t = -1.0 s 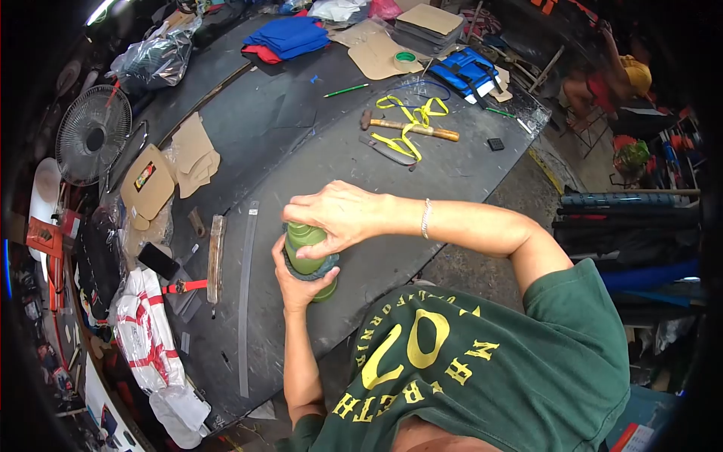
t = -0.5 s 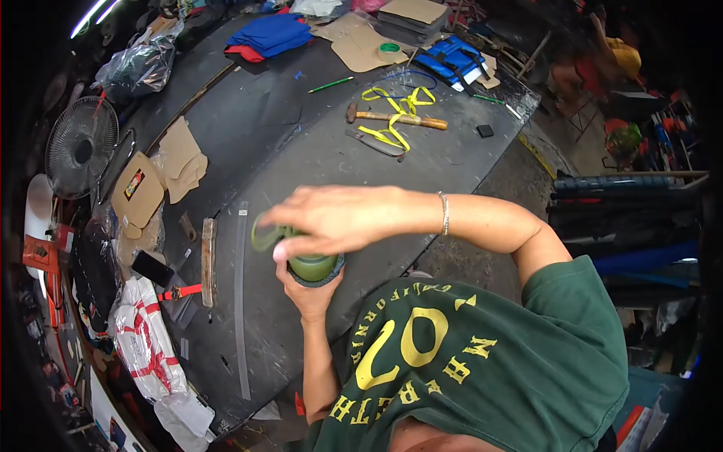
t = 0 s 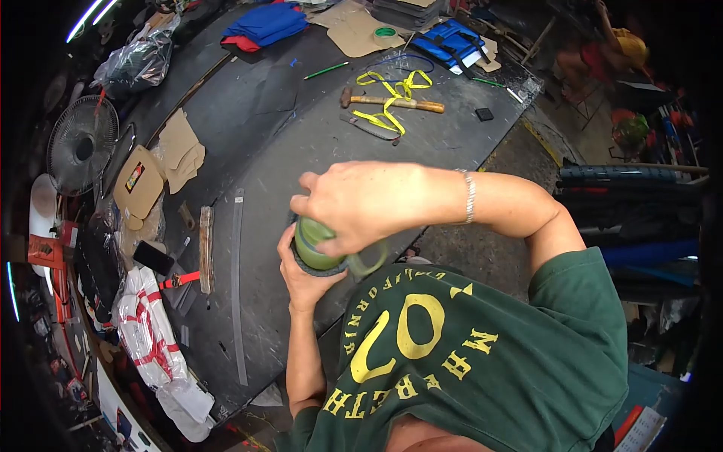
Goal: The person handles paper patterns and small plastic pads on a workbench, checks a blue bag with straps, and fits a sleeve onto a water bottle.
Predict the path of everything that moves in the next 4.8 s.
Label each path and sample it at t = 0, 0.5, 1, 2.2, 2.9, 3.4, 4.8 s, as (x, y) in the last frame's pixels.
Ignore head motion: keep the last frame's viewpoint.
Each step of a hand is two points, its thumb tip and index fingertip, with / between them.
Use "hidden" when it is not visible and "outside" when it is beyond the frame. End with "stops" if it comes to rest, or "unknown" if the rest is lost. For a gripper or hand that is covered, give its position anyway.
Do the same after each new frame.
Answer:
green water bottle with braided handle: (316, 255) (332, 274) (284, 310) (126, 325) (95, 372) hidden hidden
green bottle lid with loop: (317, 233) (376, 155) hidden hidden hidden hidden hidden
left hand: (349, 263)/(294, 226) (347, 277)/(254, 231) (261, 315)/(191, 263) (244, 415)/(112, 314) unknown
right hand: (334, 239)/(321, 208) (396, 165)/(367, 130) (407, 198)/(398, 177) (402, 205)/(396, 182) stops

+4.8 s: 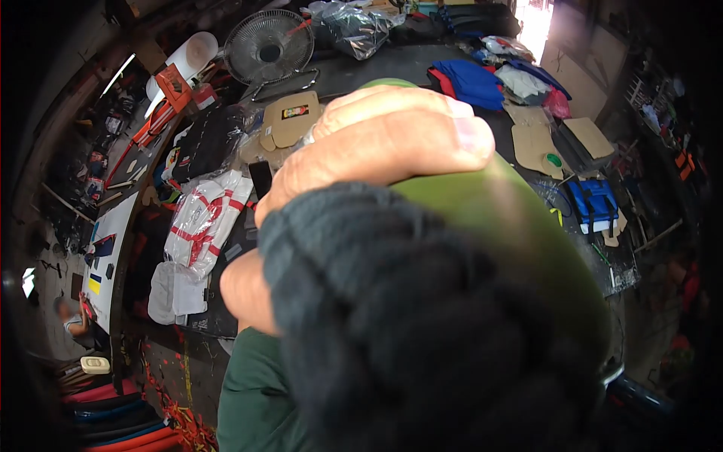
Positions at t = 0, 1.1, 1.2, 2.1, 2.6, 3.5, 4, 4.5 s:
green water bottle with braided handle: (480, 220) (417, 311) (414, 302) (400, 292) (408, 286) (368, 273) (228, 247) (226, 247)
green bottle lid with loop: hidden (452, 293) (450, 287) (434, 265) (433, 256) (372, 231) (205, 221) (200, 231)
left hand: (319, 264)/(488, 125) (423, 324)/(427, 272) (423, 320)/(425, 267) (419, 310)/(403, 257) (432, 303)/(409, 253) (383, 282)/(344, 241) (238, 238)/(202, 235) (233, 244)/(196, 244)
right hand: (481, 304)/(491, 285) (474, 306)/(443, 293) (473, 303)/(443, 293) (441, 286)/(437, 239) (440, 280)/(435, 236) (426, 255)/(431, 227) (379, 290)/(388, 274) (333, 232)/(337, 214)

